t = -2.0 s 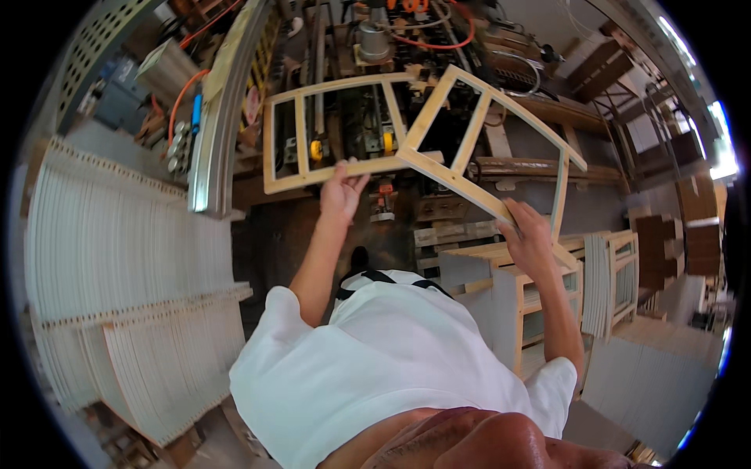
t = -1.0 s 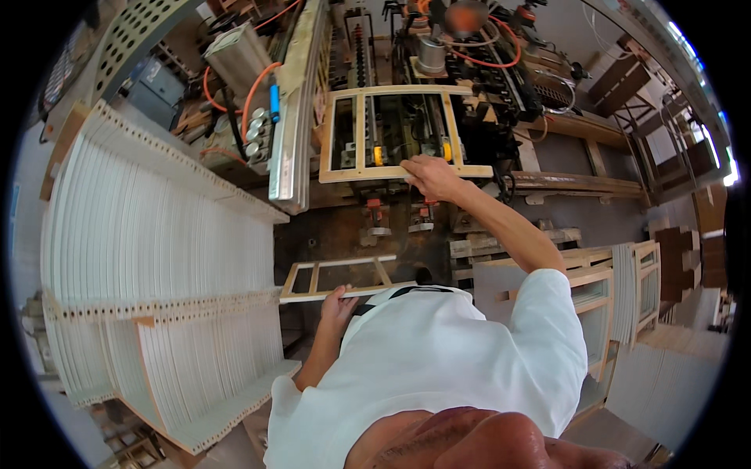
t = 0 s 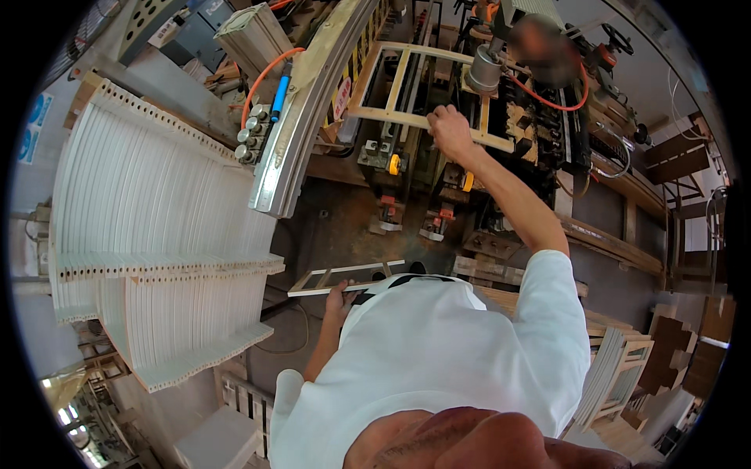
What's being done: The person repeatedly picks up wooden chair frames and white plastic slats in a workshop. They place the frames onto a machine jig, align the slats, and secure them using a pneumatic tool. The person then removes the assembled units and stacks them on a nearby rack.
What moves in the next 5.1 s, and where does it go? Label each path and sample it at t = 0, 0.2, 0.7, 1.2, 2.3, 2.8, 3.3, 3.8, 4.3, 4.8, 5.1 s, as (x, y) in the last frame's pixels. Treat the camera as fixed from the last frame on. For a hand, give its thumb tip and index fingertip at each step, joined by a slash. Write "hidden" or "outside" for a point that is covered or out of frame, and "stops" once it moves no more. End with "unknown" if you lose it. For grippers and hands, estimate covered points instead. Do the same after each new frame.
wooden chair frame: (343, 279) (344, 278) (350, 280) (343, 275) (189, 380) (122, 366) (113, 334) stops
wooden chair frame: (425, 89) (424, 76) (427, 57) (422, 57) (436, 54) (422, 73) (445, 73) stops
wooden chair frame: hidden hidden hidden hidden hidden hidden hidden (539, 398) (548, 395) (564, 356) (557, 333)
left hand: (345, 281)/(349, 281) (345, 280)/(350, 280) (352, 282)/(354, 281) (355, 285)/(357, 283) (242, 419)/(234, 404) (111, 381)/(113, 368) (140, 347)/(142, 343) (334, 318)/(332, 321) (369, 242)/(369, 237) (424, 103)/(427, 108) (426, 79)/(426, 88)
right hand: (434, 131)/(433, 122) (437, 109)/(437, 104) (440, 85)/(440, 84) (440, 81)/(440, 81) (439, 82)/(442, 69) (371, 106)/(374, 92) (430, 237)/(435, 223) (528, 376)/(548, 373) (515, 414)/(526, 409) (530, 387)/(544, 378) (519, 373)/(535, 367)

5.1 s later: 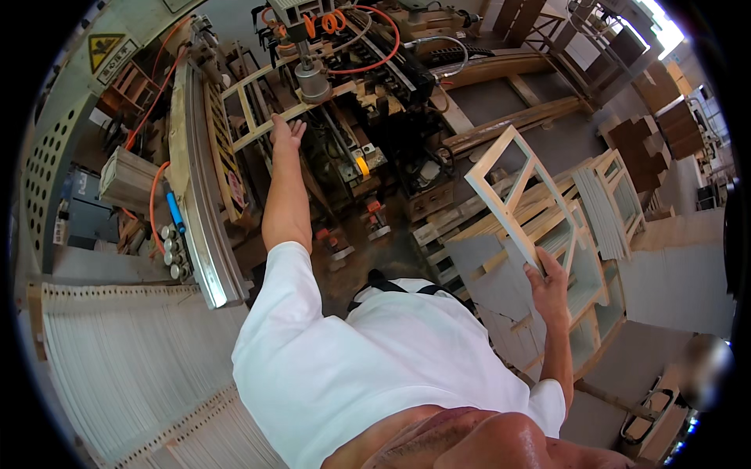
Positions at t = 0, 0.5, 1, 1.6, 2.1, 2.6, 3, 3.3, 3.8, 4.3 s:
wooden chair frame: (276, 100) (266, 100) (281, 111) (337, 219) (338, 296) (325, 324) (337, 322) (345, 317) (345, 312) (329, 320)
wooden chair frame: (528, 211) (503, 188) (496, 170) (404, 148) (304, 168) (284, 123) (271, 101) (267, 101) stops
left hand: (277, 118)/(283, 124) (278, 116)/(286, 117) (282, 135)/(283, 131) (354, 253)/(355, 246) (347, 314)/(350, 312) (333, 326)/(334, 324) (342, 322)/(344, 320) (349, 317)/(350, 314) (351, 313)/(352, 311) (348, 320)/(347, 317)
right hand: (529, 266)/(536, 250) (510, 246)/(515, 230) (516, 234)/(519, 216) (449, 194)/(438, 176) (340, 205)/(331, 196) (308, 142)/(307, 140) (290, 113)/(290, 112) (289, 114)/(290, 112) (285, 113)/(284, 112) (285, 111)/(282, 112)

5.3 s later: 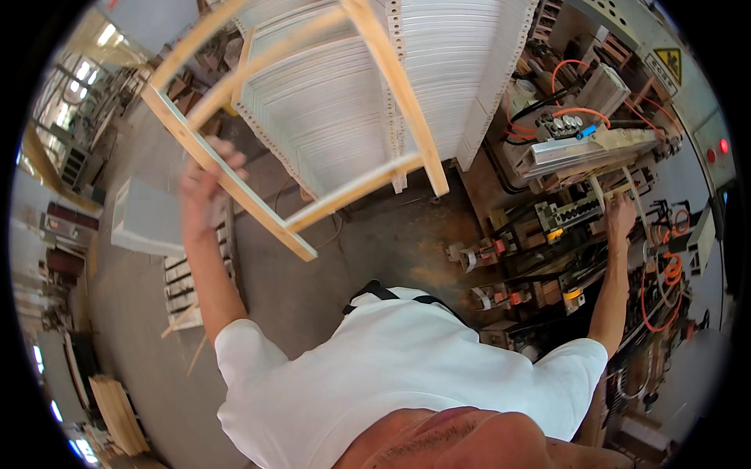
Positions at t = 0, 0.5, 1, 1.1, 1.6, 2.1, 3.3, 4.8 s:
wooden chair frame: (293, 117) (290, 41) (310, 35) stops
wooden chair frame: (622, 205) (622, 228) (622, 228) (622, 228) (622, 228) (622, 228) (621, 217) (457, 257)
wooden chair frame: hidden hidden hidden outside outside outside (569, 402) (583, 242)
left hand: (217, 160)/(226, 142) (231, 34)/(239, 40) (268, 153)/(263, 148) (292, 200)/(290, 196) (445, 247)/(444, 250) (583, 231)/(580, 234) (608, 213)/(608, 221) (435, 248)/(435, 251)
right hand: (609, 202)/(618, 198) (516, 258)/(519, 256) (496, 386)/(507, 387) (481, 414)/(494, 419) (391, 446)/(395, 455) outside (517, 412)/(533, 415) (545, 275)/(555, 270)

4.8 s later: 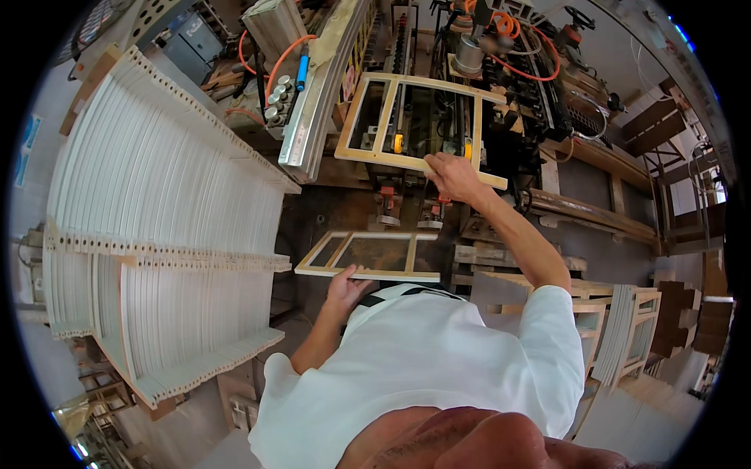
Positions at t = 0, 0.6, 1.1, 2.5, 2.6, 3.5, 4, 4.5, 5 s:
wooden chair frame: (370, 256) (345, 256) (366, 268) (334, 266) (329, 267) (120, 404) (108, 330) (103, 319) (103, 319)
wooden chair frame: (417, 123) (415, 72) (412, 52) (407, 50) (406, 50) (428, 59) stops
wooden chair frame: hidden hidden hidden hidden hidden hidden hidden (557, 361) (576, 349)
left hand: (353, 266)/(357, 266) (345, 267)/(346, 267) (361, 273)/(363, 272) (366, 291)/(364, 288) (365, 295)/(363, 291) (106, 397)/(104, 381) (94, 346)/(100, 336) (305, 363)/(301, 359) (387, 223)/(387, 219)
right hand: (430, 176)/(431, 163) (434, 106)/(434, 99) (434, 76)/(435, 75) (423, 71)/(421, 69) (422, 71)/(420, 68) (367, 230)/(365, 223) (477, 271)/(479, 263) (542, 357)/(556, 357) (550, 378)/(559, 371)

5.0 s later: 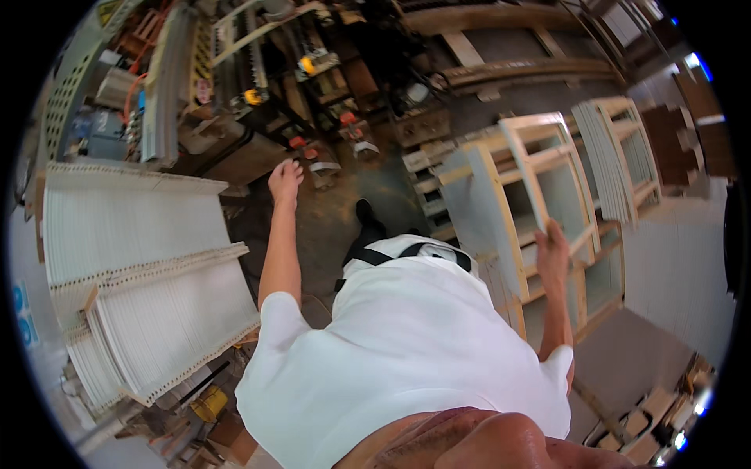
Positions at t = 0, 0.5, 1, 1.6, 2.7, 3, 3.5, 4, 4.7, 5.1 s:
wooden chair frame: (256, 23) (256, 23) (254, 25) (256, 30) (281, 167) (279, 206) (274, 211) (292, 218) (295, 216) (285, 210)
wooden chair frame: (552, 188) (509, 114) (456, 85) (419, 55) (251, 73) (252, 75) (253, 51) (244, 44) (238, 26) (236, 27)
left hand: (289, 162)/(291, 160) (256, 47)/(264, 50) (258, 37)/(267, 39) (256, 41)/(265, 39) (289, 203)/(296, 199) (285, 222)/(292, 221) (281, 225)/(286, 223) (297, 228)/(303, 227) (303, 225)/(308, 223) (299, 218)/(304, 218)
right hand: (538, 232)/(547, 222) (508, 174)/(518, 159) (454, 149)/(467, 132) (432, 117)/(440, 99) (290, 95)/(284, 88) (295, 100)/(284, 91) (289, 68)/(283, 62) (281, 58)/(279, 54) (269, 30)/(270, 30) (265, 29)/(264, 29)

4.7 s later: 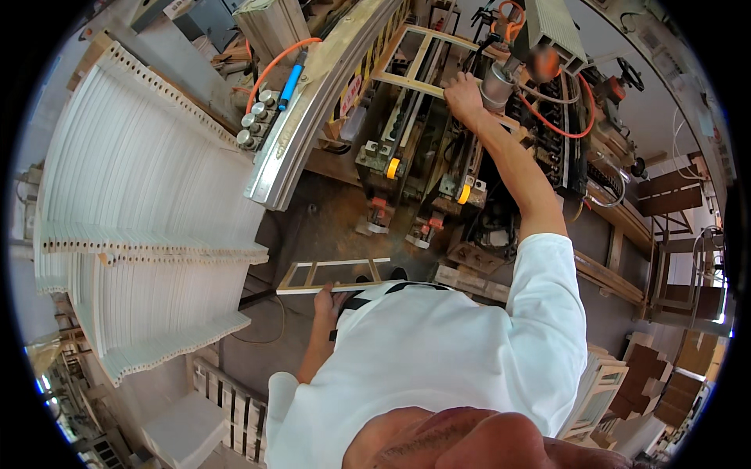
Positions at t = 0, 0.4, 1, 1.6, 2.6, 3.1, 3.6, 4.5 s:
wooden chair frame: (332, 277) (329, 269) (311, 258) (154, 378) (84, 292) stops
wooden chair frame: (437, 66) (435, 65) (439, 64) (450, 69) (456, 85) stops
wooden chair frame: hidden hidden hidden hidden hidden (524, 398) (510, 402) (568, 295)
left hand: (330, 282)/(335, 281) (333, 279)/(336, 279) (327, 285)/(327, 282) (197, 414)/(191, 392) (71, 309)/(79, 298) (263, 340)/(272, 345) (330, 300)/(333, 304) (374, 283)/(378, 283)
right hand: (454, 97)/(455, 96) (453, 92)/(452, 90) (451, 90)/(452, 89) (450, 82)/(454, 82) (391, 252)/(395, 245) (492, 383)/(514, 374) (466, 417)/(475, 416) (551, 353)/(563, 337)

